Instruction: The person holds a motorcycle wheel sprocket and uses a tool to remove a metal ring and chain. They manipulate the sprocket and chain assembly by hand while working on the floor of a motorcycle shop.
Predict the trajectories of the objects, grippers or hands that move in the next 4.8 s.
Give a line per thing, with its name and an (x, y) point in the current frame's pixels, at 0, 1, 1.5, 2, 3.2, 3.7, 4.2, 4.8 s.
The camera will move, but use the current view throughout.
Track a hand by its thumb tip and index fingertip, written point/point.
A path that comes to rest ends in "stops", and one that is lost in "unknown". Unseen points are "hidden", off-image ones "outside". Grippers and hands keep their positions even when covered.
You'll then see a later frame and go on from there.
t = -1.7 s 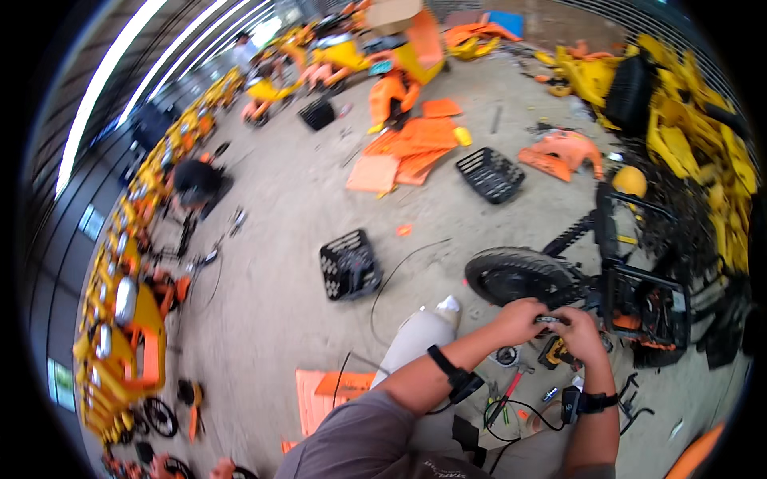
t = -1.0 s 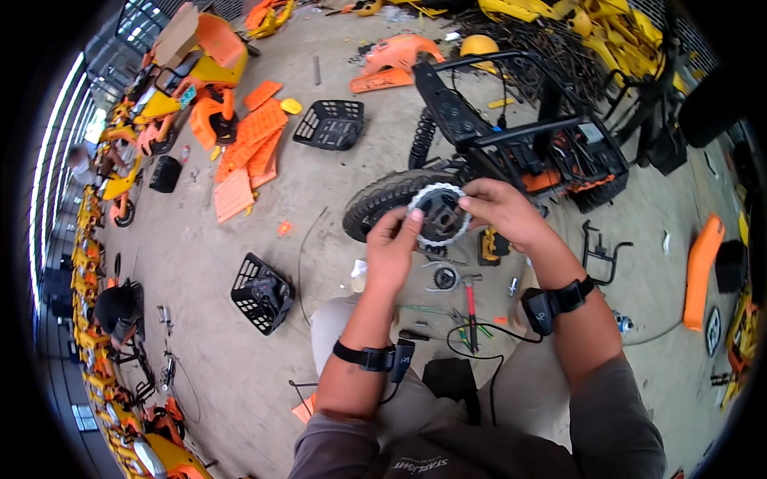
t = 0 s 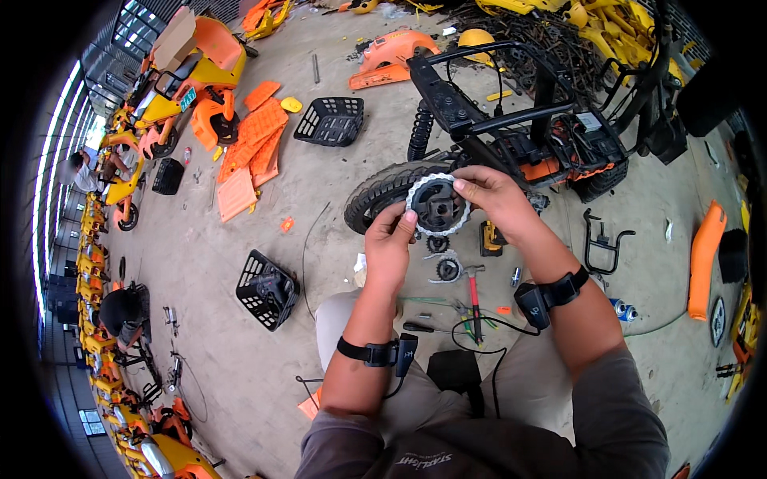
black sprocket wrapped in silver chain: (437, 205) (428, 207) (428, 205) (426, 220) (421, 200) (429, 200) stops
left hand: (411, 211)/(411, 202) (404, 218)/(407, 209) (414, 223)/(414, 216) (403, 227)/(401, 217) (406, 211)/(408, 203) (407, 209)/(408, 199) (409, 217)/(406, 203) (435, 238)/(387, 191)
right hand: (455, 180)/(450, 180) (447, 184)/(443, 190) (453, 189)/(447, 197) (447, 208)/(447, 210) (439, 188)/(434, 192) (444, 187)/(443, 191) stops

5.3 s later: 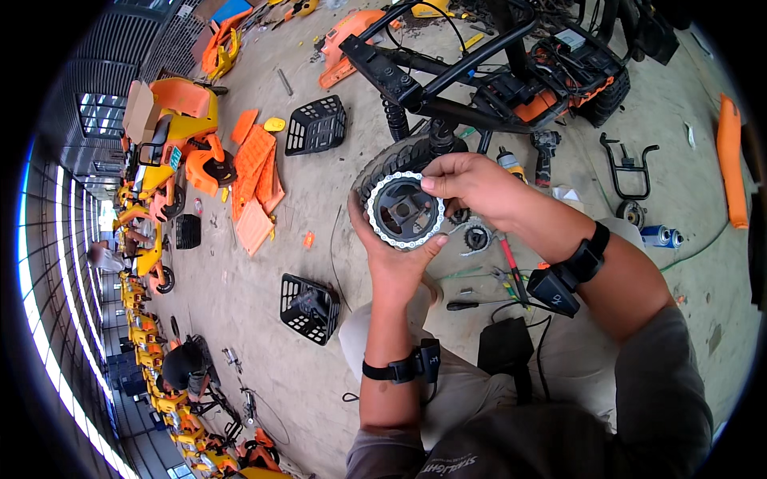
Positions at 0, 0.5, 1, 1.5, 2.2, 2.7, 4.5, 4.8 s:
black sprocket wrapped in silver chain: (405, 210) (403, 220) (417, 211) (426, 205) (440, 192) (442, 179) (432, 225) (438, 227)
left hand: (447, 236)/(352, 197) (447, 254)/(340, 196) (458, 245)/(376, 191) (461, 237)/(390, 188) (471, 228)/(395, 175) (470, 207)/(405, 168) (463, 272)/(406, 190) (468, 280)/(410, 190)
right hand: (422, 181)/(418, 187) (420, 194)/(416, 197) (432, 182)/(428, 186) (440, 179)/(439, 184) (454, 165)/(451, 168) (452, 155)/(450, 159) (474, 284)/(409, 180) (477, 284)/(415, 180)

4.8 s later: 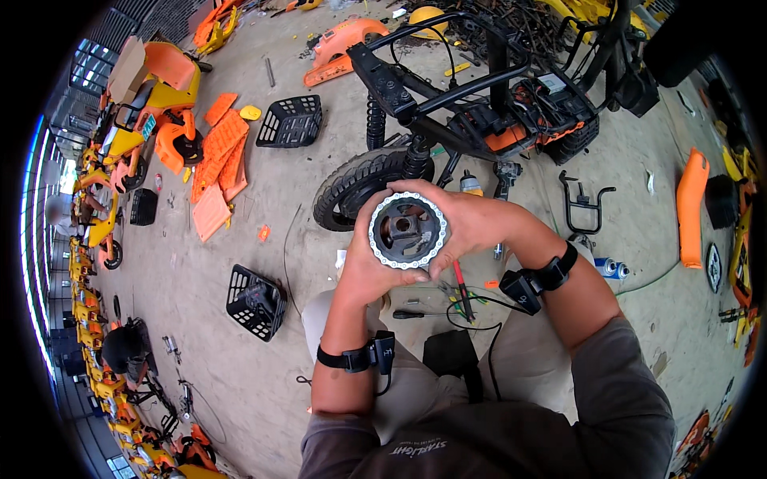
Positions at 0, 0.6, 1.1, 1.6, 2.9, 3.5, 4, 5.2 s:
black sprocket wrapped in silver chain: (407, 230) (408, 238) (407, 215) (400, 198) (370, 225) (379, 232) (390, 225) (389, 210)
left hand: (429, 279)/(385, 194) (430, 296)/(380, 194) (428, 271)/(383, 176) (420, 243)/(384, 167) (401, 257)/(341, 197) (413, 257)/(343, 209) (421, 252)/(351, 199) (419, 240)/(355, 182)
right hand: (437, 284)/(393, 185) (431, 279)/(396, 197) (428, 256)/(398, 175) (429, 246)/(391, 155) (410, 256)/(371, 182) (395, 217)/(384, 221) (406, 195)/(397, 206) (401, 178)/(398, 188)

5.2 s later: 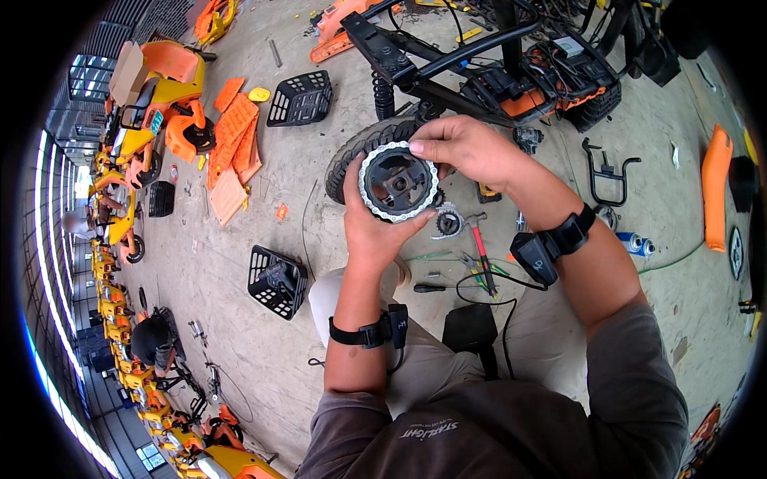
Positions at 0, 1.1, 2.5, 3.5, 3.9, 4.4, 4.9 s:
black sprocket wrapped in silver chain: (398, 182) (406, 157) (412, 145) (383, 208) (385, 208) (389, 196) (395, 201)
dark sprocket wrapped in grey chain: hidden hidden (393, 166) (422, 174) (410, 194) (403, 191) (407, 201)
left hand: (432, 213)/(360, 155) (397, 192)/(397, 196) (424, 182)/(363, 135) (395, 214)/(361, 160) (415, 228)/(360, 159) (425, 223)/(360, 146) (429, 230)/(366, 149)
right hand: (408, 147)/(407, 159) (426, 129)/(419, 136) (419, 149)/(417, 140) (425, 170)/(427, 172) (412, 190)/(413, 190) (401, 186)/(396, 194) (403, 193)/(396, 202)

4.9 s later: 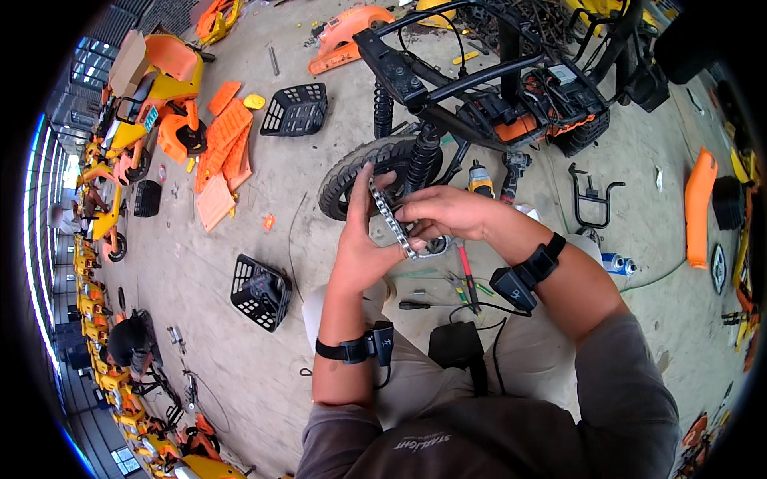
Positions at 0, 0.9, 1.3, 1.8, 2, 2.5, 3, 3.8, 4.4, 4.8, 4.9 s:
black sprocket wrapped in silver chain: (392, 219) (396, 241) (396, 240) (393, 229) (391, 220) (390, 212) (390, 222) (389, 215) (390, 213) (393, 221) (390, 226)
left hand: (424, 248)/(367, 166) (422, 267)/(376, 193) (428, 267)/(373, 191) (419, 255)/(363, 180) (420, 250)/(363, 179) (419, 239)/(356, 170) (424, 248)/(360, 177) (420, 240)/(356, 168) (423, 237)/(359, 159) (424, 249)/(364, 166) (424, 255)/(365, 169)
right hand: (400, 212)/(392, 220) (400, 225)/(388, 224) (401, 225)/(389, 224) (396, 216)/(386, 215) (393, 209)/(383, 209) (393, 193)/(379, 201) (395, 204)/(381, 212) (394, 194)/(385, 205) (396, 194)/(386, 203) (398, 202)/(388, 214) (397, 207)/(388, 219)

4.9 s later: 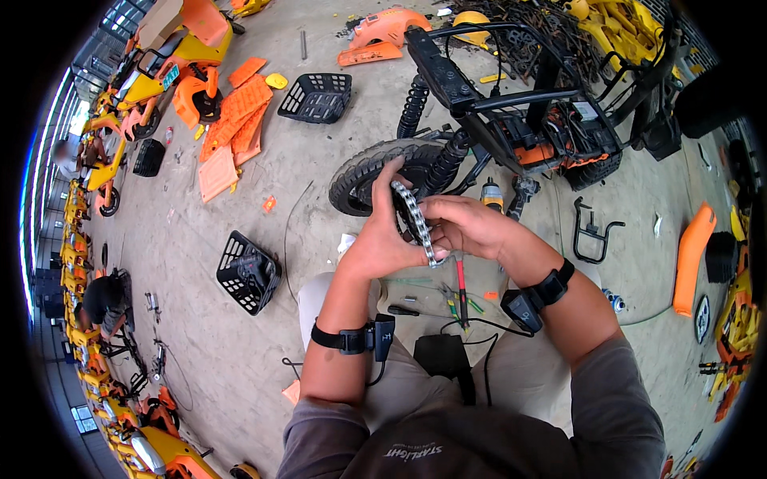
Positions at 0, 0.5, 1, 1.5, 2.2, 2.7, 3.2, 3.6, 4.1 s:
black sprocket wrapped in silver chain: (412, 223) (415, 228) (420, 220) (419, 211) (397, 192) (392, 195) (389, 195) (382, 200) (384, 200)
dark sprocket wrapped in grey chain: hidden hidden hidden hidden (407, 209) (400, 202) (393, 198) stops
left hand: (441, 257)/(396, 161) (443, 263)/(401, 167) (449, 254)/(396, 160) (437, 248)/(392, 165) (398, 191)/(396, 162) (397, 190)/(396, 163) (355, 171)/(387, 152) (358, 172)/(384, 152) (352, 175)/(384, 151)
right hand: (423, 204)/(410, 216) (424, 210)/(412, 222) (430, 199)/(415, 208) (431, 188)/(415, 197) (409, 198)/(406, 188) (398, 202)/(408, 186) (392, 201)/(402, 185) (387, 214)/(394, 185) (400, 219)/(408, 186)

